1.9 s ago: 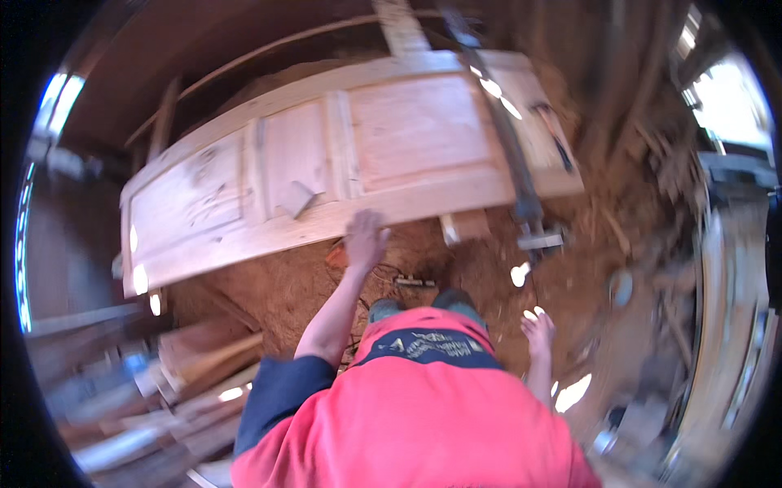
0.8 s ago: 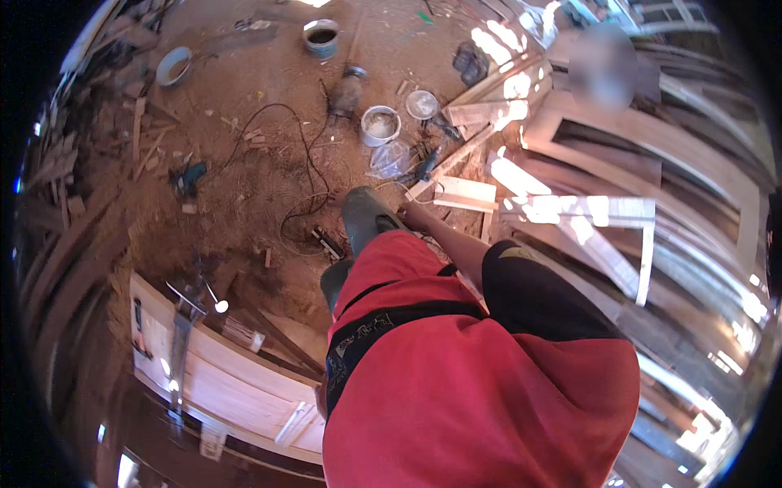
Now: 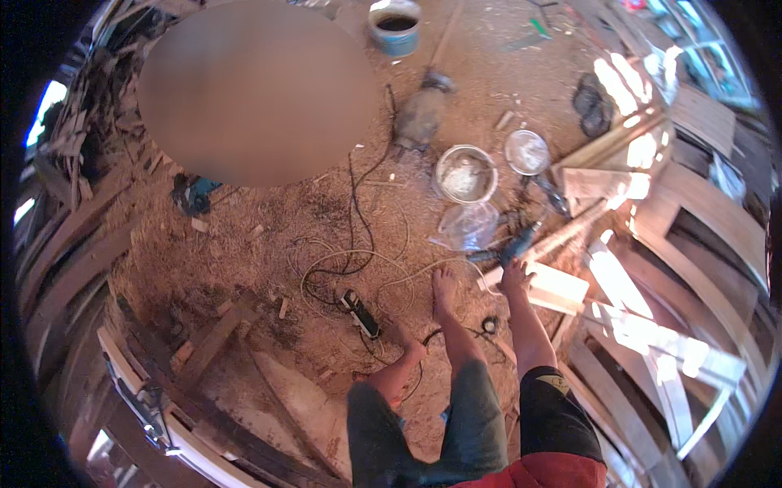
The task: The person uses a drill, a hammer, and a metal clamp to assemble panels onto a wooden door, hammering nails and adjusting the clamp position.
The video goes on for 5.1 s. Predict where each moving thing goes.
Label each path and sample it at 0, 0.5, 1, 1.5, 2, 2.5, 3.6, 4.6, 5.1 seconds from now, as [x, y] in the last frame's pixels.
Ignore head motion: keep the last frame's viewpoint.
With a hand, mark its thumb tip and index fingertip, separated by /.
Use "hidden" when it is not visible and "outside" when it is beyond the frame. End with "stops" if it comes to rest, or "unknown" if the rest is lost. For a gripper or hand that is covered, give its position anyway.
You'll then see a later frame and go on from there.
blue corded electric drill: [518, 246] [515, 263] [396, 413] [191, 445] hidden [65, 345] [96, 418] stops
left hand: [316, 471]/[295, 484] outside [328, 478]/[306, 483] [323, 480]/[307, 484] [332, 475]/[313, 484] [225, 471]/[230, 467] [93, 428]/[94, 417] [96, 431]/[96, 416] [99, 429]/[100, 413]
right hand: [500, 286]/[517, 259] [525, 289]/[532, 266] [438, 453]/[430, 435] outside unknown

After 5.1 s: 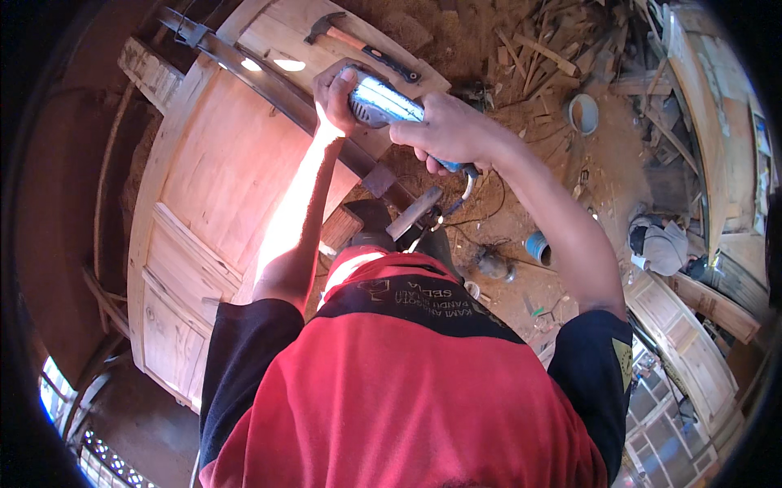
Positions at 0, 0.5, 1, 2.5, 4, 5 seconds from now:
blue corded electric drill: [389, 107] [381, 107] [384, 110] [432, 63] outside outside
left hand: [350, 74]/[371, 76] [344, 77]/[362, 78] [354, 81]/[364, 83] [394, 30]/[398, 21] outside outside
right hand: [392, 133]/[419, 150] [391, 136]/[410, 141] [389, 134]/[405, 142] [437, 82]/[448, 97] outside outside

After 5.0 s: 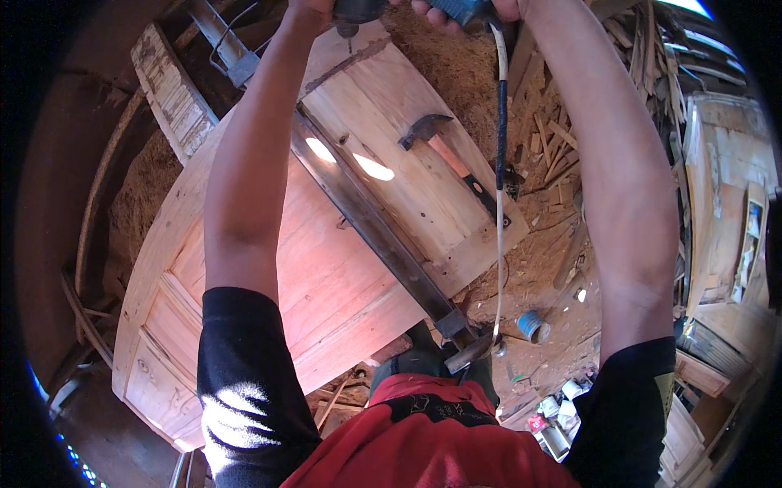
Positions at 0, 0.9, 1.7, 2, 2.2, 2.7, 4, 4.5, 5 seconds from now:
blue corded electric drill: [373, 7] [364, 11] [366, 16] [365, 23] [363, 26] hidden [299, 55] [310, 50] [313, 42]
left hand: outside outside outside outside outside outside outside outside [249, 19]/[264, 16]
right hand: outside outside outside/[387, 0] [362, 10]/[377, 19] [364, 15]/[380, 22] outside [297, 10]/[325, 15] [300, 18]/[325, 24] [303, 40]/[319, 50]

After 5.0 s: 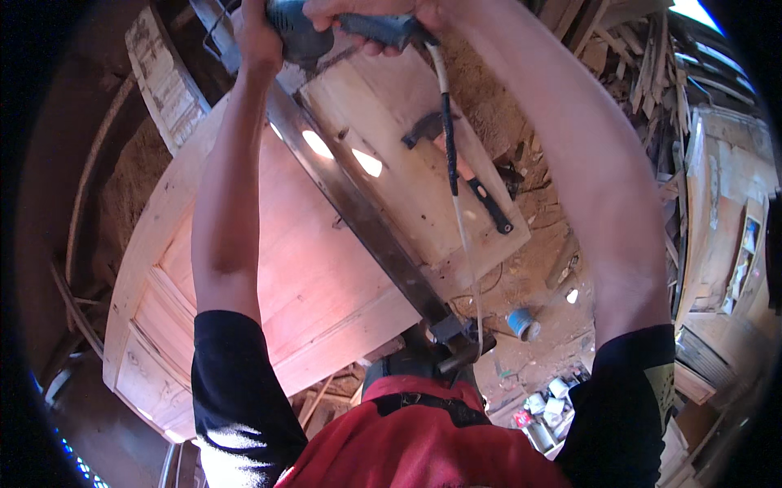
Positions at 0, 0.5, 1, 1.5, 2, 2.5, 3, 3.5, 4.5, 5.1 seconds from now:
blue corded electric drill: [318, 24] [456, 96] [564, 193] [458, 340] [418, 397] [404, 378] [405, 368] stops

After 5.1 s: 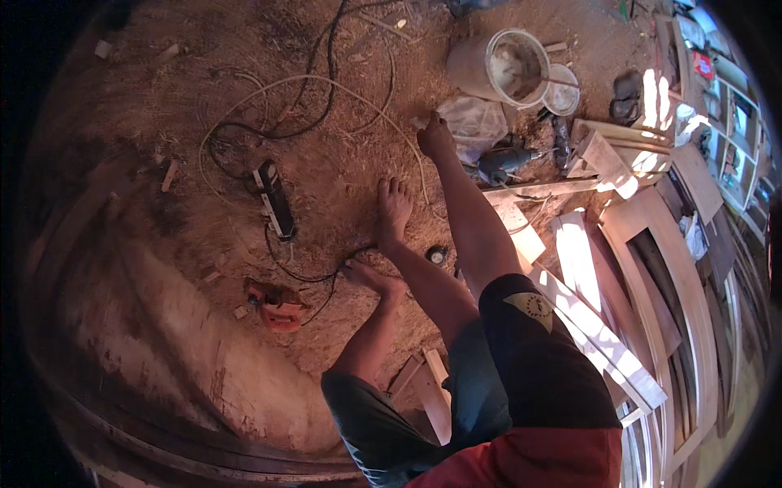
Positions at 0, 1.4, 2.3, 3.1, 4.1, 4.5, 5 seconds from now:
clear plastic bag of pegs: [469, 126] outside hidden hidden [87, 413] [98, 436] hidden
right hand: [421, 131]/[434, 114] outside unknown

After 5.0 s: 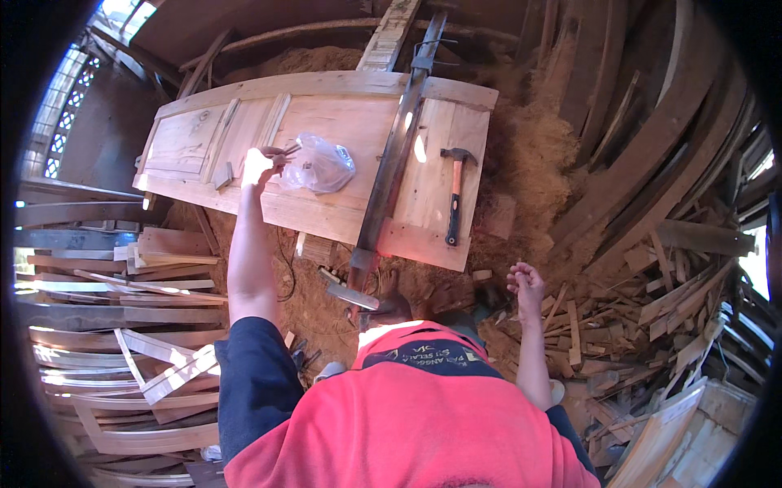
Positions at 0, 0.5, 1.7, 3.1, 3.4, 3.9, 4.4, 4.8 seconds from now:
claw hammer with orange and black handle: [456, 190] [456, 190] [475, 191] [499, 259] [496, 259] [496, 258] [500, 257] [480, 258]
bunch of small wooden pegs: [286, 152] [393, 184] [431, 204] stops
single wooden peg: hidden hidden [418, 251] [424, 205] [426, 234] [431, 234] stops
left hand: [281, 156]/[281, 152] [389, 198]/[393, 192] [413, 240]/[415, 237] [427, 216]/[428, 207] [433, 236]/[430, 226] [435, 234]/[437, 228] [438, 231]/[436, 226] [439, 237]/[438, 232]
right hand: [518, 272]/[517, 265] [495, 270]/[494, 262] [473, 216]/[474, 219] [487, 295]/[490, 295] [487, 295]/[489, 294] [486, 294]/[489, 293] [487, 291]/[494, 289] [480, 290]/[488, 289]

